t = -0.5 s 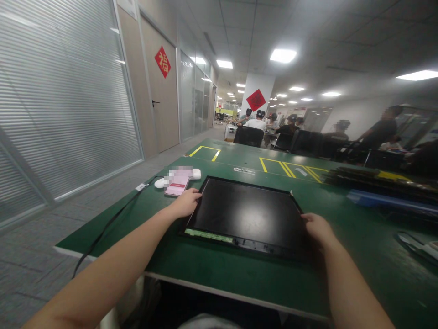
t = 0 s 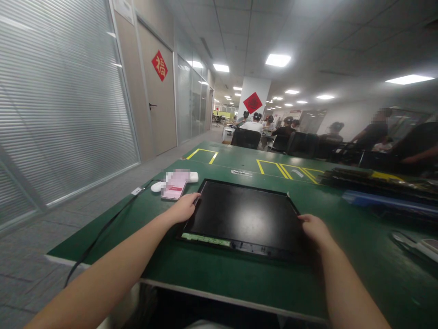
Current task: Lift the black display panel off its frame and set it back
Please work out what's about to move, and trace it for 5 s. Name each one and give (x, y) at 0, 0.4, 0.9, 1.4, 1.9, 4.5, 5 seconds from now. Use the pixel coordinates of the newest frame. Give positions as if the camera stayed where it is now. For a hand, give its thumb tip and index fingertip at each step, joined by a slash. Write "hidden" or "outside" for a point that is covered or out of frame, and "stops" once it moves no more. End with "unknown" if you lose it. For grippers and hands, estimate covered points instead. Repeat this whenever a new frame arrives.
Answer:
black display panel: (244, 216) (245, 213) (246, 209) (245, 209) (245, 207) (296, 195) (310, 200)
left hand: (192, 204)/(202, 196) (195, 203)/(204, 191) (200, 198)/(201, 188) (206, 202)/(204, 190) (205, 199)/(203, 186) (209, 208)/(210, 196) (208, 215)/(211, 202)
right hand: (302, 226)/(296, 219) (303, 226)/(296, 219) (303, 226)/(297, 220) (303, 226)/(298, 219) (304, 225)/(297, 219) (343, 215)/(347, 211) unknown

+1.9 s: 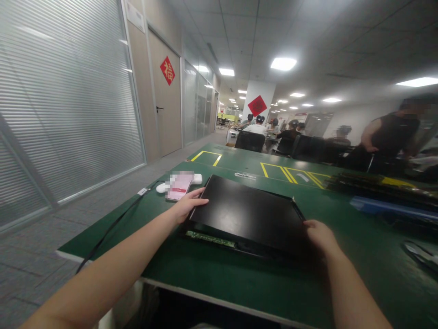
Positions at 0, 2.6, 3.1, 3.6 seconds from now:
black display panel: (248, 210) (301, 200) (315, 205) (330, 211)
left hand: (209, 201)/(207, 188) (212, 210)/(213, 198) (211, 217)/(214, 204) (211, 217)/(215, 205)
right hand: (309, 231)/(302, 225) (351, 222)/(355, 218) unknown

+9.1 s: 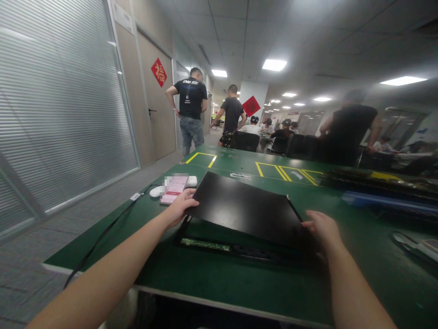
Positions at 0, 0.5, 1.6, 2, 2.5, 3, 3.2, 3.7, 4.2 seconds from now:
black display panel: (244, 205) (245, 208) (244, 209) (243, 209) (244, 210) (245, 209) (245, 209) (244, 215) (243, 217)
left hand: (200, 204)/(200, 192) (200, 207)/(199, 195) (204, 204)/(203, 194) (204, 207)/(201, 196) (205, 205)/(201, 197) (203, 199)/(200, 195) (203, 199)/(200, 194) (200, 206)/(198, 201) (193, 205)/(198, 206)

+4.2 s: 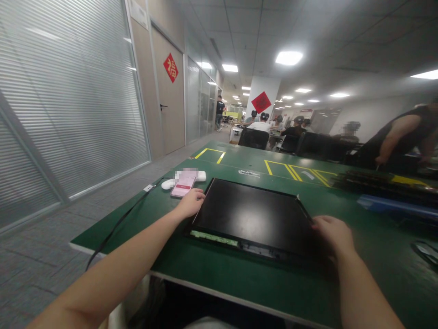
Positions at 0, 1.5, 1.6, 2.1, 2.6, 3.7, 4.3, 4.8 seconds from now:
left hand: (202, 199)/(207, 201) (202, 200)/(208, 203) (202, 199)/(208, 203) (201, 200)/(207, 204) (205, 203)/(211, 199) (207, 233)/(223, 217) (206, 231)/(221, 219) (208, 209)/(215, 201)

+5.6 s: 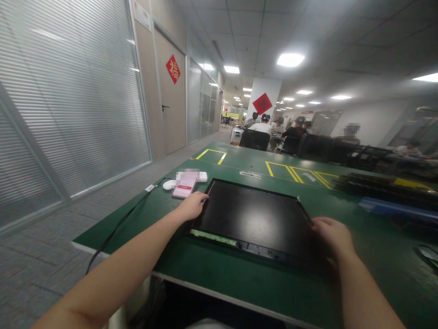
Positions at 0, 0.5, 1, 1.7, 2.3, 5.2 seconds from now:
left hand: (202, 203)/(211, 199) (201, 203)/(209, 196) (205, 200)/(213, 190) (214, 202)/(209, 189) (215, 200)/(215, 186) (216, 209)/(217, 198)

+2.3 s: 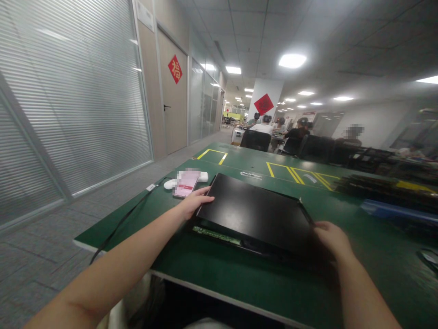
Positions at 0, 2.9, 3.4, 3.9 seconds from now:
black display panel: (256, 209) hidden hidden (343, 212)
left hand: (216, 200)/(216, 186) (216, 210)/(217, 198) (215, 216)/(217, 204) (214, 215)/(216, 205)

